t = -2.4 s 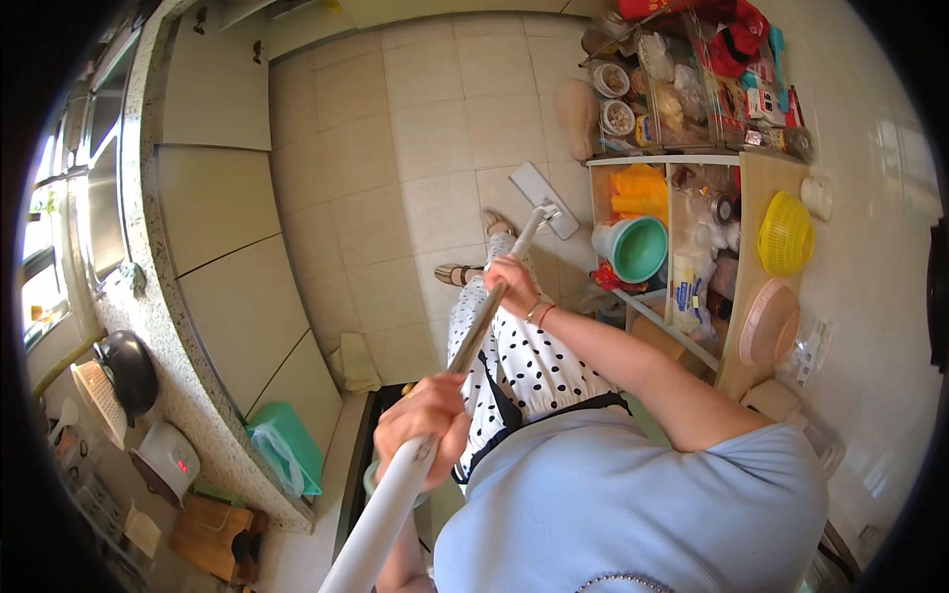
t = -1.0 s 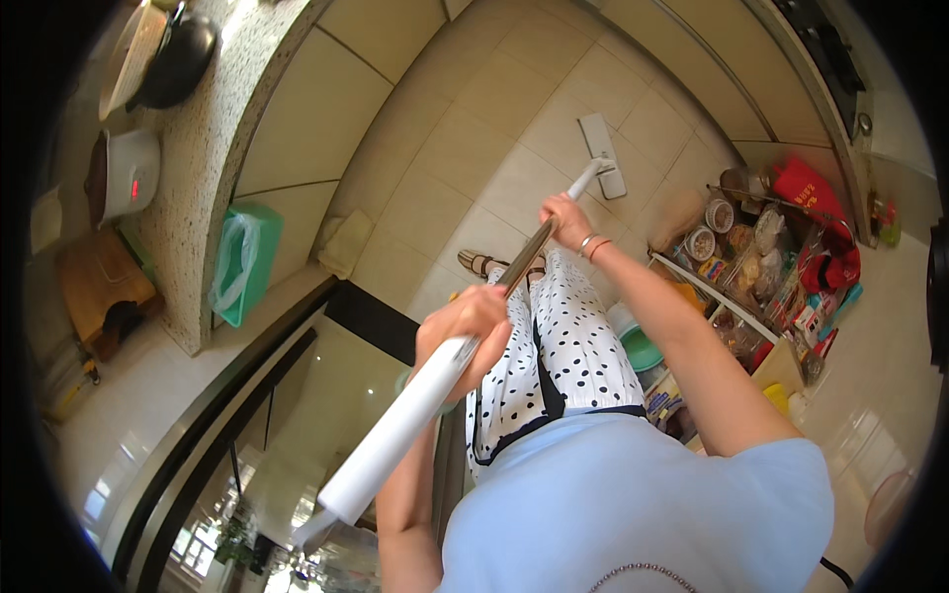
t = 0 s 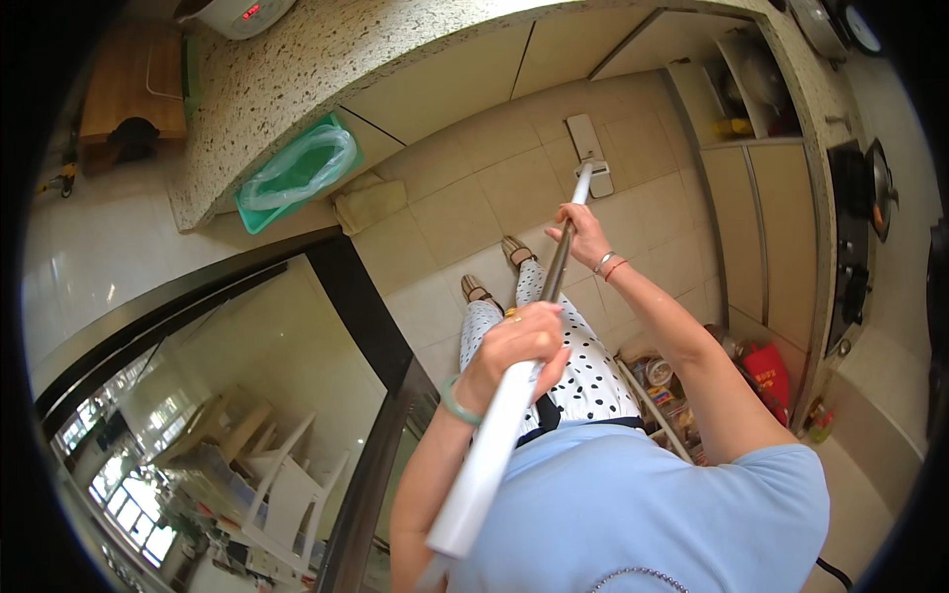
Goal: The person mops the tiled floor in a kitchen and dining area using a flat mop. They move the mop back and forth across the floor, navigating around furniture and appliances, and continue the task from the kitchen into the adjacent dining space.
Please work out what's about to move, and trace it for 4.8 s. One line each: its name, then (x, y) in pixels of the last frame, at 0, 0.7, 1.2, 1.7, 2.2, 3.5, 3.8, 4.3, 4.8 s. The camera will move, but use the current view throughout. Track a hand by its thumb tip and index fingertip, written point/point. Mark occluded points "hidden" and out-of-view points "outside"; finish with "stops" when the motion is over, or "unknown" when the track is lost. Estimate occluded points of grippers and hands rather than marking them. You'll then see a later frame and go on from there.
white flat mop with metal pole: (564, 249) (452, 286) (449, 346) (428, 336) (431, 315) (437, 355) (369, 419) (398, 406) (426, 350)
left hand: (561, 353)/(547, 365) (430, 404)/(425, 423) (424, 494)/(430, 505) (411, 481)/(413, 491) (425, 446)/(431, 459) (403, 476)/(392, 492) (346, 542)/(349, 552) (380, 535)/(380, 541) (381, 454)/(378, 467)
right hand: (547, 230)/(561, 224) (463, 258)/(463, 257) (467, 330)/(467, 323) (450, 305)/(451, 300) (447, 292)/(446, 289) (461, 324)/(459, 324) (394, 397)/(391, 393) (427, 374)/(426, 371) (461, 312)/(462, 309)

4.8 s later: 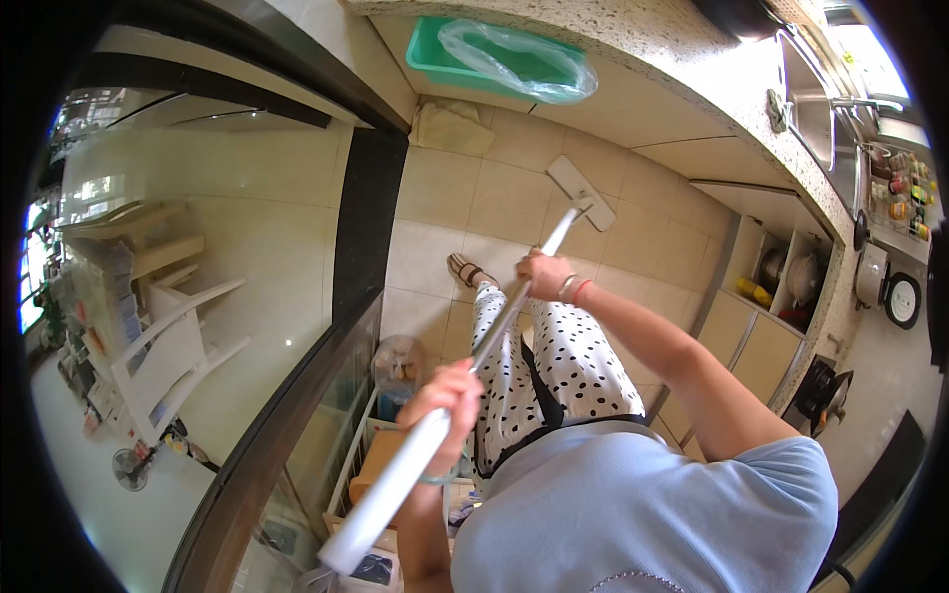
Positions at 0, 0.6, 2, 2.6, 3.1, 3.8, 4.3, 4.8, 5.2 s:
white flat mop with metal pole: (513, 304) (365, 332) (390, 339) (601, 323) (411, 342) (595, 308) (482, 328) (461, 340) (647, 294)
left hand: (471, 393)/(456, 407) (341, 480)/(343, 487) (360, 508)/(348, 508) (593, 373)/(583, 381) (346, 490)/(343, 495) (586, 367)/(573, 369) (438, 450)/(426, 460) (446, 503)/(418, 502) (645, 359)/(640, 359)
right hand: (522, 286)/(522, 283) (380, 316)/(377, 309) (386, 326)/(386, 323) (597, 300)/(600, 302) (404, 323)/(406, 320) (590, 292)/(590, 291) (478, 309)/(473, 308) (444, 319)/(449, 316) (635, 269)/(635, 272)

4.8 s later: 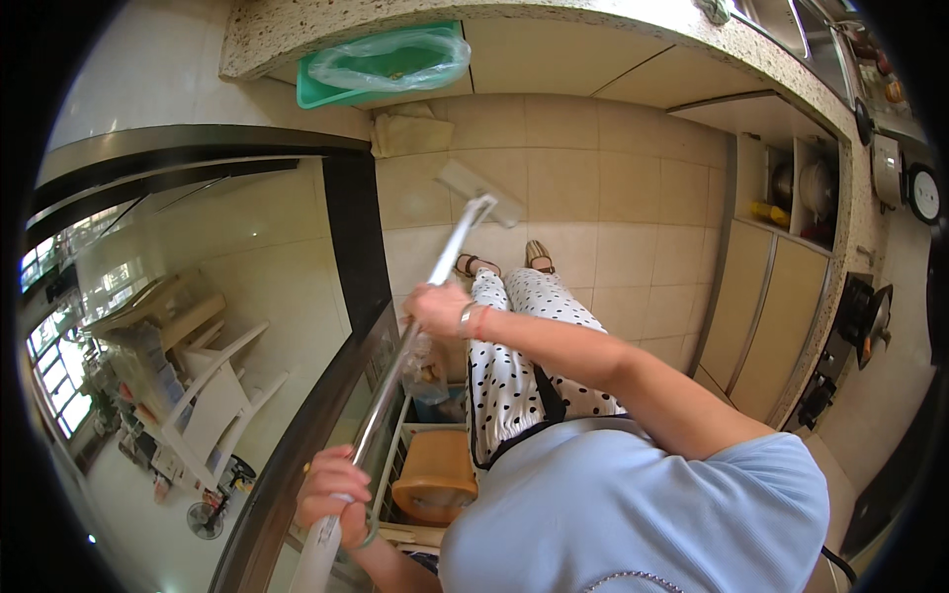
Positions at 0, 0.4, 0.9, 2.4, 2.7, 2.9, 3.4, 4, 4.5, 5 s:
white flat mop with metal pole: (406, 344) (615, 249) (487, 251) (534, 336) (408, 354) (341, 367) (482, 370) (489, 344) (366, 369) (536, 362)
left hand: (365, 500)/(351, 499) (603, 328)/(590, 331) (440, 376)/(429, 388) (498, 415)/(486, 421) (332, 467)/(319, 470) (306, 506)/(296, 509) (450, 501)/(429, 501) (428, 441)/(414, 444) (351, 518)/(336, 520) (512, 472)/(493, 473)
right hand: (412, 322)/(419, 318) (611, 222)/(612, 225) (493, 233)/(492, 232) (545, 299)/(549, 306) (417, 315)/(421, 319) (339, 333)/(348, 334) (477, 328)/(483, 330) (497, 309)/(498, 312) (361, 337)/(365, 337) (533, 321)/(535, 325)

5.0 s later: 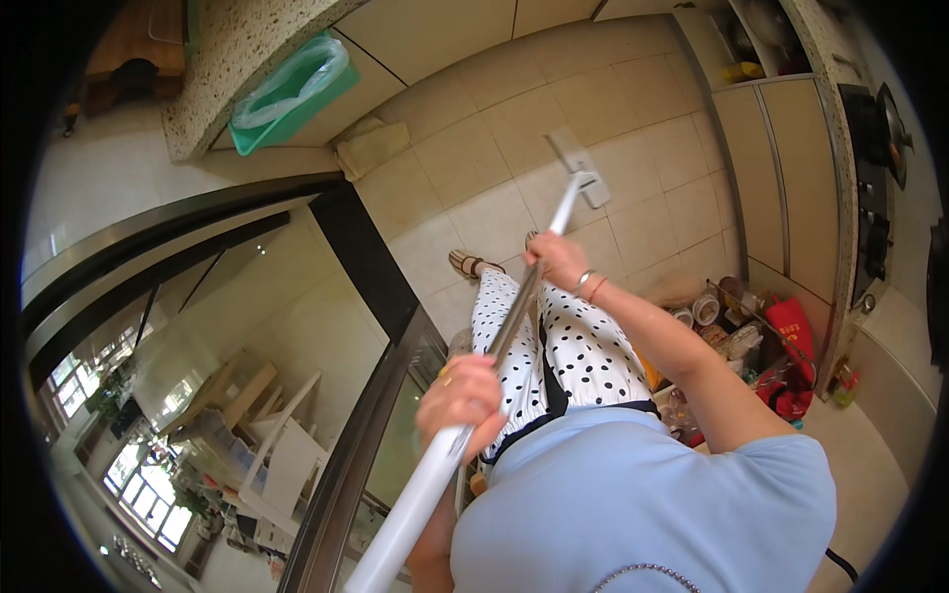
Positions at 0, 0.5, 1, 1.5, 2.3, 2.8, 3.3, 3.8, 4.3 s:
white flat mop with metal pole: (526, 289) (525, 280) (357, 358) (508, 290) (527, 310) (345, 316) (468, 299) (575, 317) (569, 353)
left hand: (510, 411)/(484, 416) (483, 381)/(470, 387) (338, 499)/(327, 507) (459, 400)/(440, 406) (482, 368)/(468, 371) (261, 451)/(254, 453) (375, 400)/(360, 399) (545, 392)/(530, 401) (550, 405)/(539, 407)
right hand: (528, 258)/(533, 262) (540, 253)/(538, 256) (363, 334)/(369, 333) (518, 265)/(518, 265) (542, 283)/(546, 289) (347, 282)/(356, 284) (474, 275)/(473, 276) (567, 288)/(567, 288) (561, 323)/(559, 329)

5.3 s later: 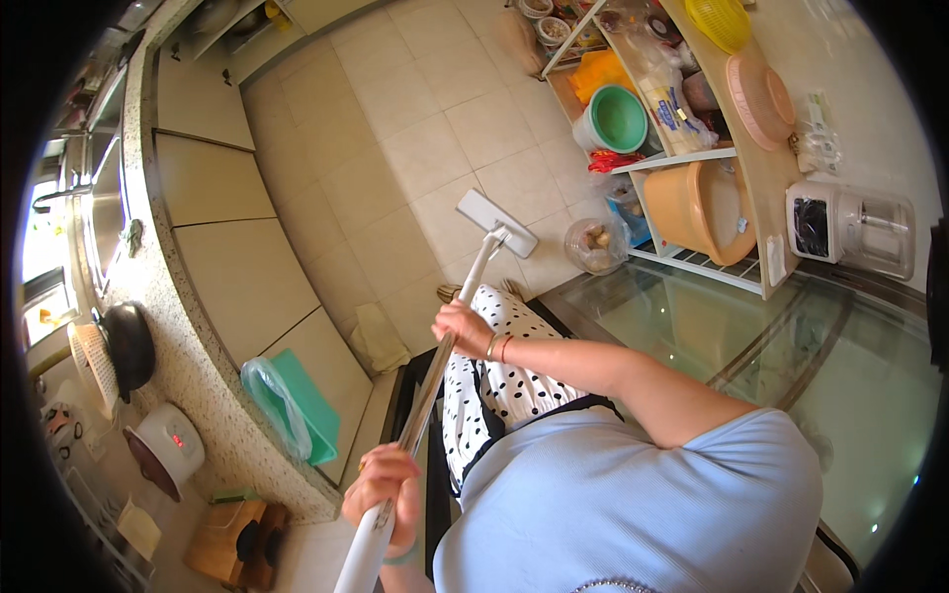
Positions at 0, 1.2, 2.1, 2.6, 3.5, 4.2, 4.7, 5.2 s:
white flat mop with metal pole: (442, 356) (545, 340) (491, 504) (512, 533) (489, 458) (523, 525) (509, 488) (490, 481)
left hand: (415, 474)/(403, 492) (555, 429)/(545, 444) (511, 579)/(514, 583) outside (510, 523)/(510, 531) (540, 589)/(543, 590) (534, 552)/(533, 557) (512, 544)/(514, 549)
right hand: (434, 326)/(449, 331) (536, 294)/(544, 295) (485, 468)/(486, 467) (514, 505)/(512, 503) (483, 411)/(485, 410) (528, 494)/(525, 496) (510, 446)/(507, 449) (484, 434)/(483, 436)

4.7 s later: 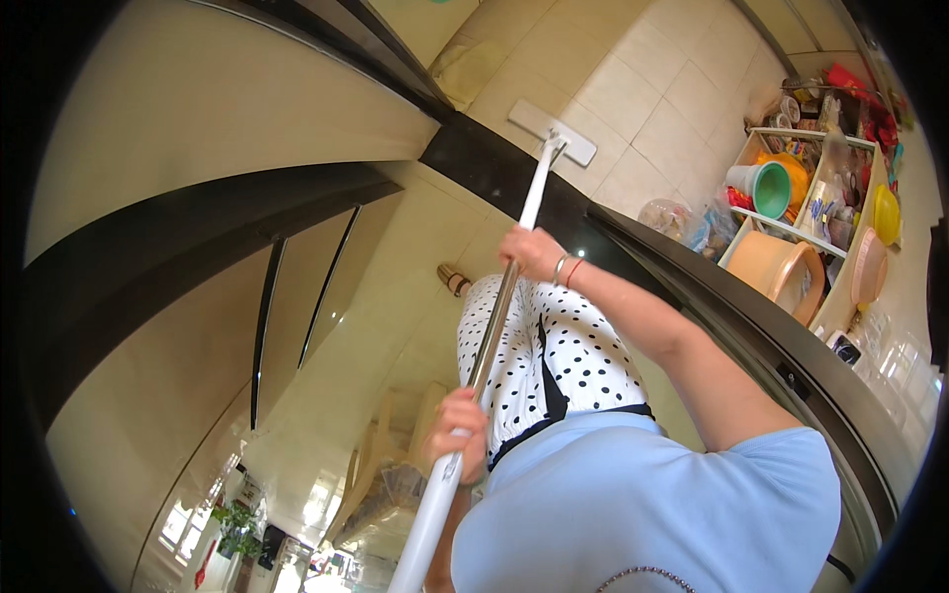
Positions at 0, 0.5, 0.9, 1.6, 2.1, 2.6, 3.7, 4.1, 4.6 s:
white flat mop with metal pole: (506, 291) (490, 257) (405, 360) (387, 390) (465, 264) (402, 379) (488, 249) (523, 289) (469, 374)
left hand: (484, 426)/(471, 436) (450, 379)/(444, 393) (369, 486)/(367, 496) (341, 512)/(346, 509) (446, 378)/(431, 393) (370, 495)/(369, 501) (437, 372)/(433, 380) (482, 410)/(478, 420) (440, 494)/(436, 500)
right hand: (515, 261)/(509, 260) (499, 221)/(496, 221) (419, 332)/(412, 330) (409, 359)/(408, 355) (483, 221)/(484, 220) (414, 342)/(415, 337) (500, 222)/(496, 218) (521, 255)/(518, 257) (461, 341)/(459, 340)

